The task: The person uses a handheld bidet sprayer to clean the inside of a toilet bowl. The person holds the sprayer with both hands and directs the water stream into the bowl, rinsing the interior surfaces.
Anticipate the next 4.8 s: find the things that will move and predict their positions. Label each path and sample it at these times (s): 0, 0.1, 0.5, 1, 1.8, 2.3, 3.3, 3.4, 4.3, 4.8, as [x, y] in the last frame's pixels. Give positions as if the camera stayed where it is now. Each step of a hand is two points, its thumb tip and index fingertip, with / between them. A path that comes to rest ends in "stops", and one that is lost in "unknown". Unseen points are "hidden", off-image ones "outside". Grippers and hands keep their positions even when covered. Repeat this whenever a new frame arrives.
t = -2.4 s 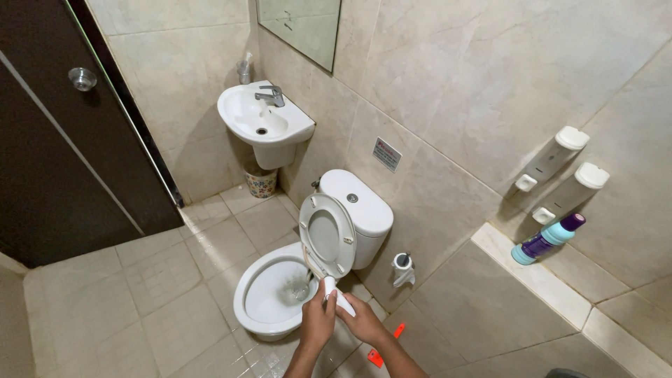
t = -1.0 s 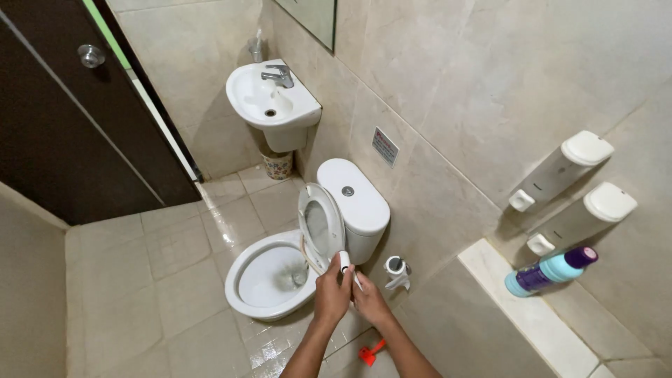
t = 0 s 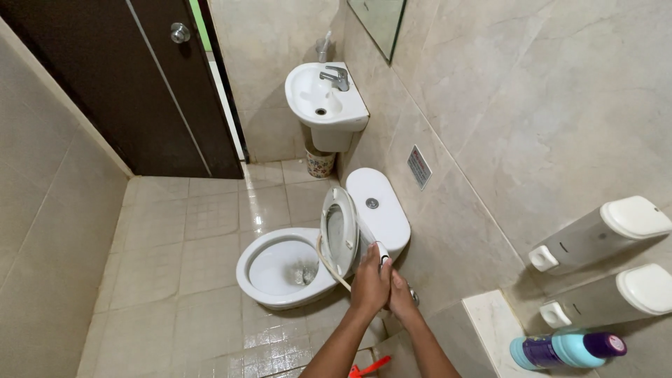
white handheld bidet sprayer with hose: [382, 254] [383, 251] [387, 247] [399, 252] [379, 256] [374, 267] [345, 286] [338, 289] [255, 329] [238, 348]
left hand: [388, 259]/[374, 245] [389, 258]/[375, 243] [391, 253]/[378, 240] [403, 257]/[392, 241] [381, 258]/[372, 242] [375, 269]/[367, 253] [343, 287]/[332, 273] [335, 290]/[324, 276] [245, 333]/[237, 317] [231, 351]/[225, 336]
right hand: [387, 268]/[374, 265] [387, 265]/[375, 263] [390, 263]/[378, 265] [398, 266]/[389, 265] [380, 267]/[370, 264] [375, 276]/[366, 271] [345, 295]/[340, 298] [339, 298]/[334, 301] [252, 342]/[256, 331] [227, 364]/[231, 348]

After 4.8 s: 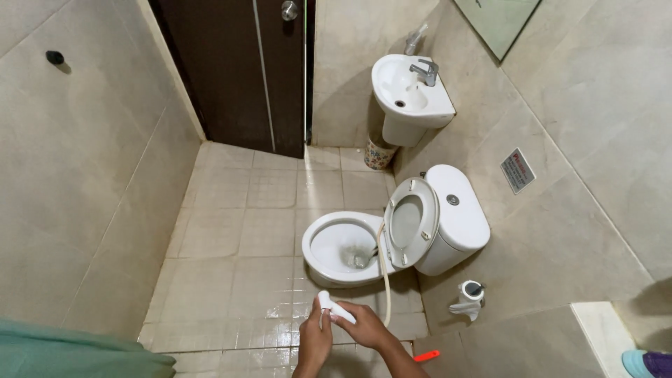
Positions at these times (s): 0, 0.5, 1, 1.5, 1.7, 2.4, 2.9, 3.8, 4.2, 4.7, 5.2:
white handheld bidet sprayer with hose: [335, 308] [343, 322] [356, 327] [372, 325] [380, 326] [416, 323] [420, 329] [418, 333] [417, 333] [417, 334] [404, 333]
left hand: [326, 310]/[318, 296] [334, 325]/[327, 309] [346, 330]/[340, 313] [362, 329]/[357, 313] [370, 329]/[365, 312] [403, 325]/[400, 305] [406, 331]/[402, 313] [404, 338]/[399, 318] [404, 339]/[399, 319] [404, 340]/[399, 320] [391, 338]/[385, 319]
right hand: [332, 318]/[331, 306] [338, 331]/[337, 321] [349, 337]/[350, 329] [366, 334]/[368, 323] [375, 334]/[377, 326] [412, 332]/[409, 324] [418, 339]/[414, 329] [416, 346]/[413, 335] [416, 346]/[411, 334] [415, 346]/[410, 334] [402, 343]/[398, 335]

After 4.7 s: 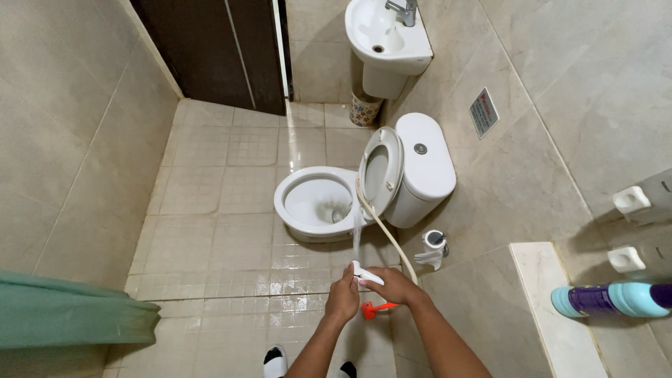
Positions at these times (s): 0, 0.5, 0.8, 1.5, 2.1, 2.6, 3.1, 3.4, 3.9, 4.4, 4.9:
white handheld bidet sprayer with hose: [366, 274] [354, 273] [336, 270] [304, 271] [298, 264] [290, 258] [289, 257] [286, 255] [294, 251] [315, 252] [336, 253]
left hand: [354, 279]/[352, 262] [342, 277]/[339, 262] [325, 276]/[320, 261] [293, 279]/[288, 263] [288, 271]/[283, 254] [281, 266]/[275, 250] [280, 264]/[275, 249] [278, 262]/[273, 248] [284, 257]/[281, 240] [305, 255]/[302, 237] [325, 254]/[325, 237]
right hand: [361, 283]/[360, 274] [350, 281]/[349, 275] [331, 280]/[331, 274] [296, 282]/[298, 275] [292, 275]/[293, 264] [282, 269]/[285, 261] [280, 265]/[284, 256] [279, 265]/[284, 253] [285, 260]/[289, 250] [305, 260]/[311, 250] [328, 261]/[333, 249]

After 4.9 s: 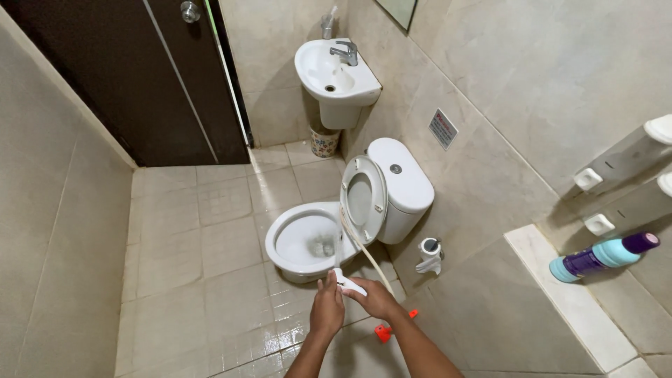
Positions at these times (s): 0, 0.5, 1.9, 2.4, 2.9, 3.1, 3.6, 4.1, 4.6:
white handheld bidet sprayer with hose: [349, 283] [368, 281] [388, 279] [389, 277] [378, 276] [370, 276] [341, 284] [310, 295] [300, 304]
left hand: [338, 287]/[332, 271] [358, 285]/[351, 268] [376, 283]/[367, 267] [377, 281]/[369, 266] [367, 281]/[357, 265] [359, 282]/[348, 266] [331, 291]/[321, 276] [302, 306]/[291, 289] [292, 315]/[282, 300]
right hand: [344, 293]/[344, 281] [365, 289]/[363, 281] [386, 286]/[380, 279] [388, 283]/[384, 277] [377, 283]/[373, 275] [368, 284]/[364, 274] [339, 295]/[338, 281] [308, 308]/[308, 297] [299, 317]/[295, 304]

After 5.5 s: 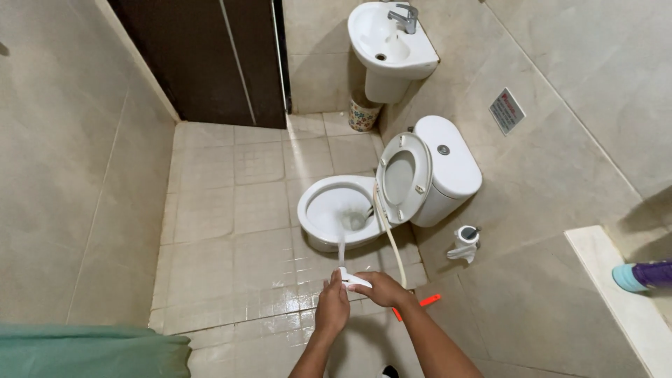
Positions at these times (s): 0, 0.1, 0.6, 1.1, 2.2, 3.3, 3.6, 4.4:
white handheld bidet sprayer with hose: [354, 279] [358, 281] [364, 280] [370, 282] [378, 279] [370, 251] [363, 243] [358, 244]
left hand: [342, 286]/[337, 269] [345, 288]/[342, 270] [352, 285]/[349, 268] [357, 287]/[356, 270] [365, 285]/[361, 268] [359, 258]/[351, 241] [352, 249]/[344, 233] [347, 251]/[340, 235]
right hand: [349, 289]/[349, 281] [353, 292]/[353, 283] [359, 287]/[362, 283] [364, 290]/[368, 285] [374, 288]/[373, 282] [368, 262]/[365, 252] [361, 252]/[360, 245] [355, 253]/[353, 247]

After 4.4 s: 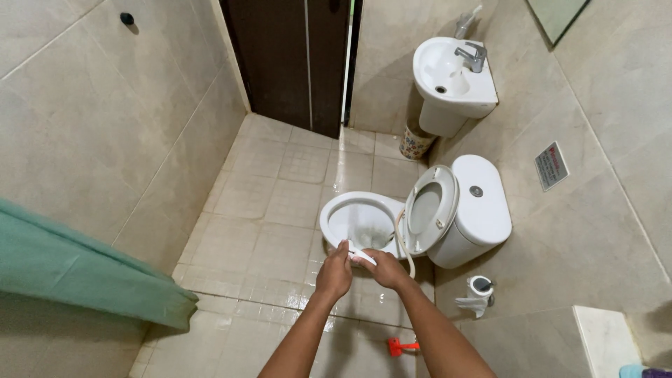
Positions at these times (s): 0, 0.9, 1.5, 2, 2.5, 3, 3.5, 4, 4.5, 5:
white handheld bidet sprayer with hose: [360, 254] [348, 257] [362, 263] [378, 233] [376, 215] [368, 231] [410, 251] [398, 248] [369, 221] [392, 214]
left hand: [347, 257]/[346, 241] [337, 262]/[334, 246] [350, 268]/[349, 251] [366, 236]/[366, 218] [361, 220]/[363, 203] [355, 235]/[357, 217] [398, 258]/[401, 240] [388, 254]/[390, 236] [357, 229]/[360, 209] [375, 223]/[382, 200]
right hand: [354, 260]/[355, 256] [342, 263]/[342, 258] [357, 269]/[356, 262] [372, 235]/[372, 236] [371, 218]/[369, 218] [365, 231]/[364, 241] [409, 252]/[407, 262] [397, 248]/[394, 257] [367, 222]/[366, 235] [387, 216]/[386, 222]

